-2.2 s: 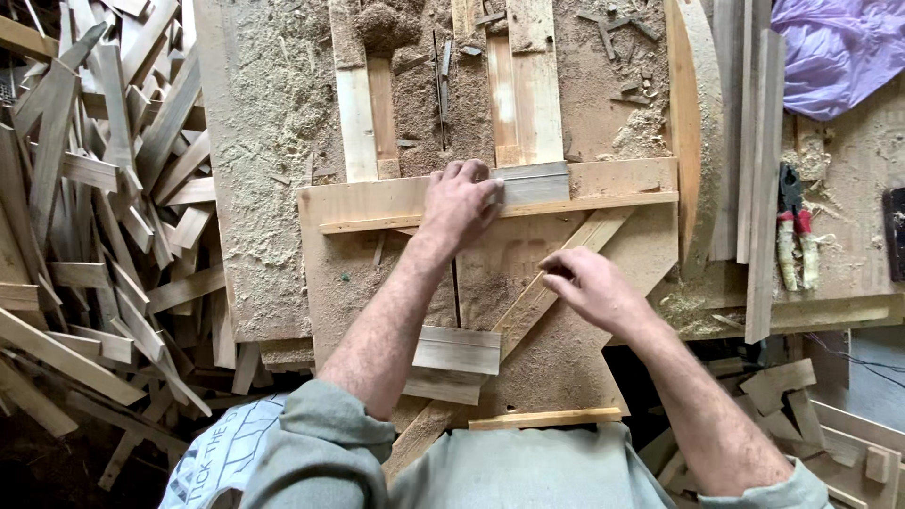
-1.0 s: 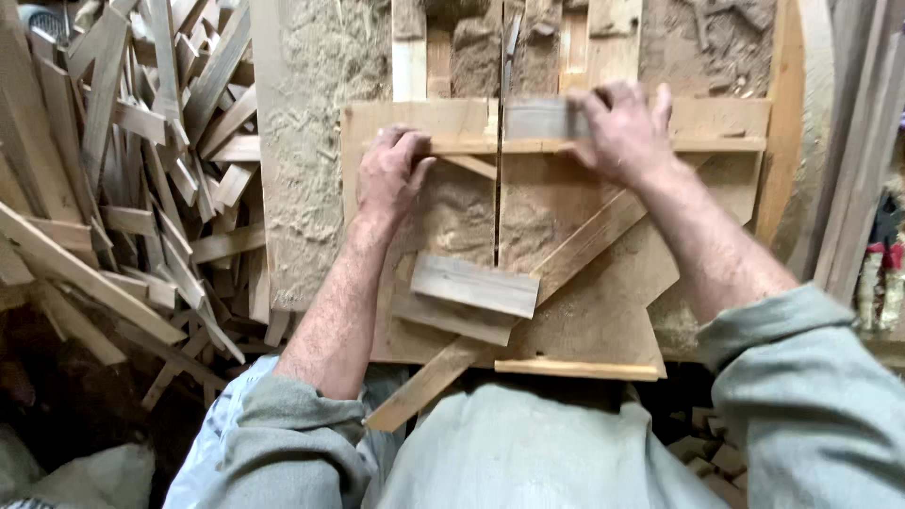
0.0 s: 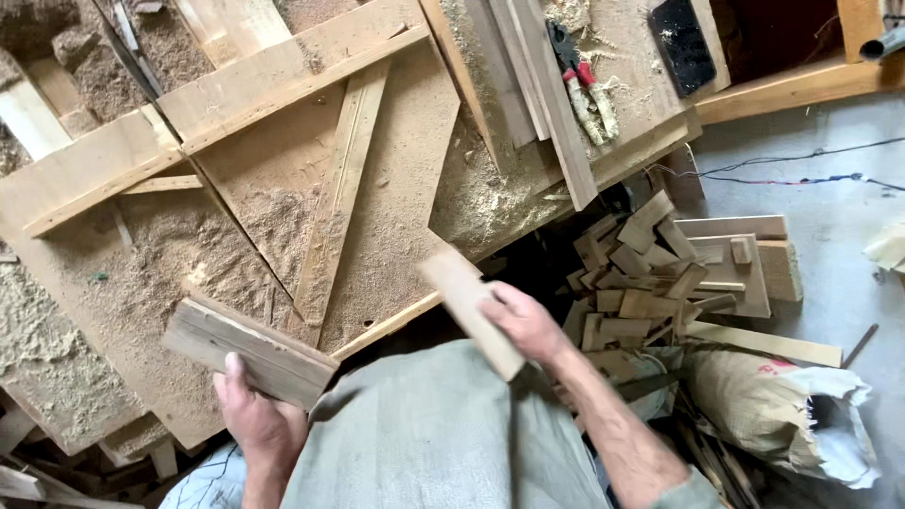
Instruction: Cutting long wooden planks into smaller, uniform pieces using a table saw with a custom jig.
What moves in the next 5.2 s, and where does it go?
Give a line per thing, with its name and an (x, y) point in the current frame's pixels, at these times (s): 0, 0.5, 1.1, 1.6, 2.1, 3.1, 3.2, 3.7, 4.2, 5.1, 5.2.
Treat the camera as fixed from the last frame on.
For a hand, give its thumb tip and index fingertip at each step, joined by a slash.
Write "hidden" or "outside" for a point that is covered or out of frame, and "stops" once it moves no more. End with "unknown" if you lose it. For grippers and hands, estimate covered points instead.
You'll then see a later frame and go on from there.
wooden crosscut sled jig: (262, 219) (262, 219) (262, 219) (262, 219) (262, 219) (262, 219) (262, 219) (262, 219) (304, 268) (297, 275) (297, 275)
stack of short wooden pieces: (252, 353) (303, 338) outside hidden hidden hidden hidden hidden hidden hidden hidden
short wooden piece: (474, 311) (638, 337) hidden hidden hidden hidden hidden hidden hidden hidden hidden
long wooden plank: (554, 92) (554, 92) (554, 92) (554, 92) (554, 92) (217, 200) (111, 319) outside outside (33, 275) (34, 275)
left hand: (229, 356)/(238, 356) (280, 341)/(289, 331) outside outside outside/(201, 490) (112, 372)/(155, 302) (92, 341)/(97, 332) outside outside (58, 276)/(16, 304) (141, 252)/(87, 235)
right hand: (481, 305)/(472, 301) (637, 343)/(635, 346) unknown

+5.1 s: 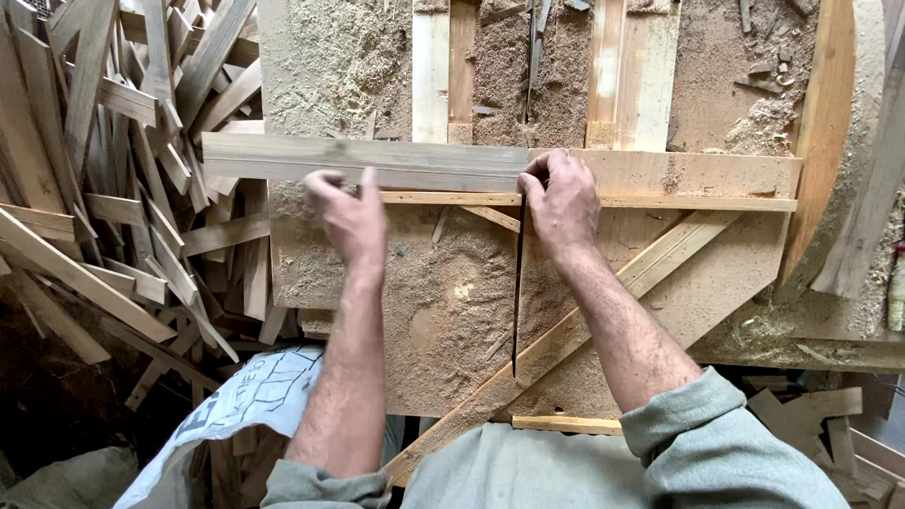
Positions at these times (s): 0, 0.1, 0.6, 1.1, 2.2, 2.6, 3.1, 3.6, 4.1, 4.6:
wooden crosscut sled jig: (552, 280) (552, 280) (558, 281) (565, 194) (552, 290) (556, 284) (558, 243) (565, 174) (559, 285) (556, 285)
long wooden plank: (365, 163) (366, 163) (370, 169) (366, 77) (473, 173) (495, 170) (501, 124) (502, 47) (461, 169) (553, 170)
short wooden piece: hidden hidden hidden hidden hidden hidden hidden hidden (530, 293) (499, 351)
left hand: (380, 174)/(347, 179) (449, 190)/(431, 158) (469, 223)/(487, 169) (474, 138)/(499, 60) (589, 209)/(601, 175) (591, 209)/(595, 181) (453, 172)/(469, 120) (462, 107)/(477, 46) (496, 198)/(507, 162) (591, 194)/(599, 167)
right hand: (523, 179)/(532, 173) (522, 181)/(530, 175) (585, 215)/(596, 190) (598, 112)/(623, 99) (673, 288)/(666, 278) (598, 210)/(608, 139) (601, 150)/(593, 106) (598, 66)/(611, 29) (565, 283)/(566, 271) (609, 226)/(619, 173)

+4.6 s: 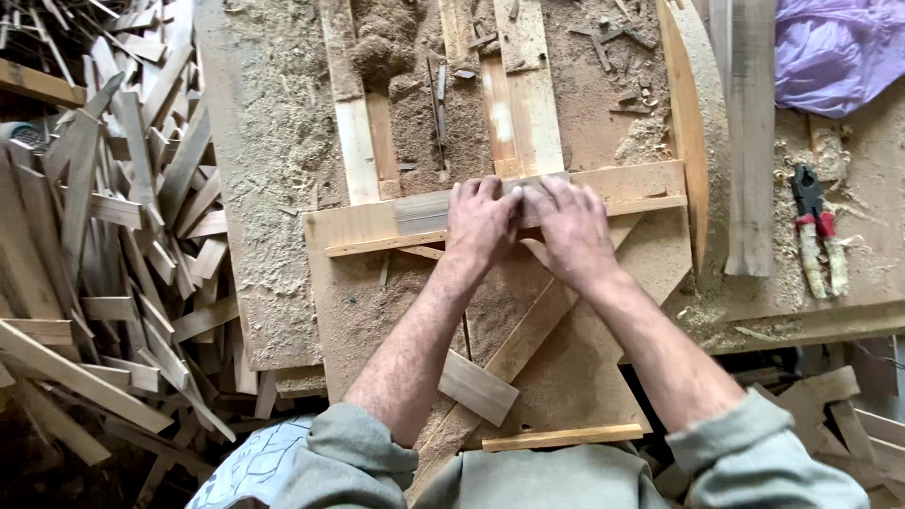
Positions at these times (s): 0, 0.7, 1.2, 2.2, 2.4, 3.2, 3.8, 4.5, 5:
wooden crosscut sled jig: (502, 308) (496, 233) (503, 304) stops
long wooden plank: (481, 206) (458, 127) (423, 208) hidden hidden hidden hidden hidden hidden
long wooden plank: (751, 134) (751, 134) (751, 134) (751, 134) (765, 124) (297, 246) (285, 229) (299, 231) (304, 229)
short wooden piece: hidden hidden (507, 198) (490, 370) (492, 371) (490, 363) stops
left hand: (516, 222)/(516, 197) (402, 179)/(404, 145) (409, 236)/(408, 212) (559, 369)/(554, 354) (545, 357)/(543, 342) (246, 291)/(303, 219) (259, 244)/(267, 254) (356, 231)/(338, 215) (420, 259)/(423, 212)
right hand: (534, 246)/(528, 199) (508, 146)/(498, 100) (523, 184)/(515, 172) (809, 428)/(823, 419) (762, 277)/(785, 273) (584, 265)/(579, 238) (448, 215)/(456, 209) (451, 216)/(459, 213) (503, 234)/(506, 214)

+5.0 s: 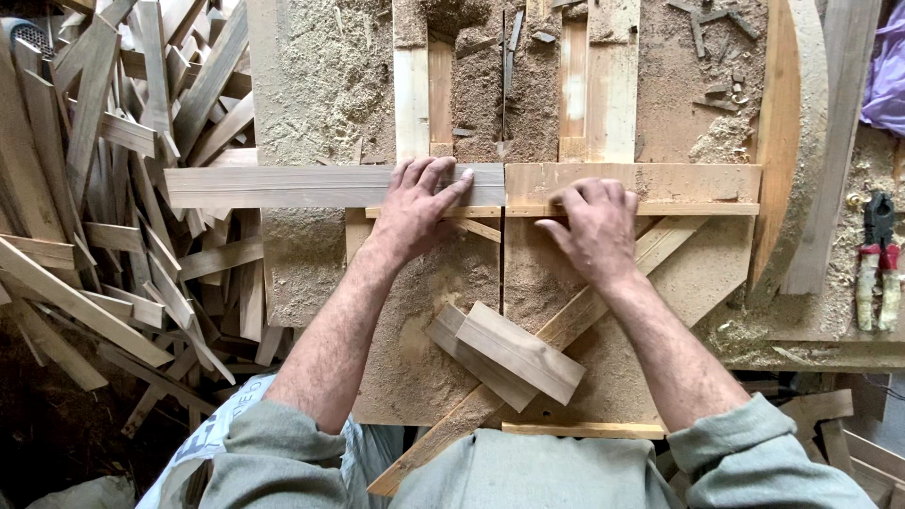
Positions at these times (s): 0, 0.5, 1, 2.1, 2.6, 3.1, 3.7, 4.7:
wooden crosscut sled jig: (540, 294) (539, 227) (541, 184) (530, 291) (535, 294) (535, 202) (537, 291) (533, 289)
long wooden plank: (335, 185) (331, 127) (331, 83) (443, 184) (451, 187) (457, 98) (389, 187) (506, 184)
short wooden piece: hidden hidden hidden hidden hidden hidden (569, 179) (532, 336)
left hand: (453, 234)/(466, 185) (456, 178)/(466, 121) (454, 138)/(471, 68) (555, 213)/(563, 187) (461, 234)/(463, 180) (421, 135)/(431, 94) (431, 210)/(436, 178) (466, 230)/(463, 180)
right hand: (547, 221)/(555, 199) (567, 158)/(571, 143) (558, 114)/(571, 102) (665, 243)/(669, 219) (561, 213)/(558, 168) (572, 117)/(561, 73) (576, 191)/(580, 181) (561, 218)/(560, 165)

